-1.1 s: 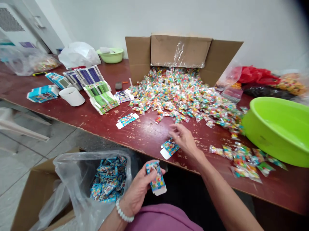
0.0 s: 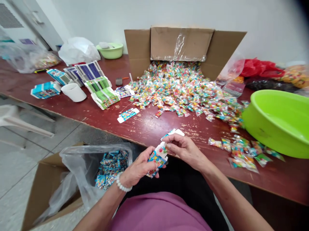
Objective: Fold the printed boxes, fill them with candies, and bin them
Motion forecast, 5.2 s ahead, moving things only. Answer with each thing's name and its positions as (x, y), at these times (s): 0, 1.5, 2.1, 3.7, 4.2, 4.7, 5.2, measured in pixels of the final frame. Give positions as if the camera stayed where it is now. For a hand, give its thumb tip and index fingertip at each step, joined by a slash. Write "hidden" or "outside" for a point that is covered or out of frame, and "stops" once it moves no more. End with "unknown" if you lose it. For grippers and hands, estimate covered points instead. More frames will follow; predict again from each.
blue printed candy box: (157, 161) (150, 167) (147, 167) hidden hidden hidden hidden
blue printed candy box: (172, 135) (172, 135) (172, 135) hidden hidden (161, 148) (163, 156)
left hand: (161, 166)/(163, 156) (150, 148)/(158, 150) (146, 150)/(154, 145) unknown
right hand: (165, 145)/(163, 143) (153, 152)/(153, 150) (147, 157)/(148, 157) unknown

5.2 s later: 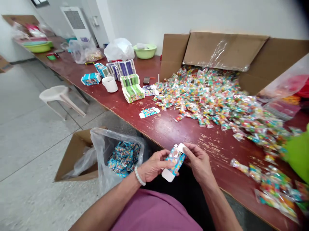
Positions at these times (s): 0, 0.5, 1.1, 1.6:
blue printed candy box: (174, 162) (168, 164) (164, 161) (165, 163)
left hand: (178, 167)/(178, 159) (180, 182)/(178, 174) (173, 171)/(175, 175) (178, 183)/(174, 175)
right hand: (184, 148)/(182, 145) (175, 150)/(172, 143) (171, 159)/(170, 151) (169, 170)/(173, 171)

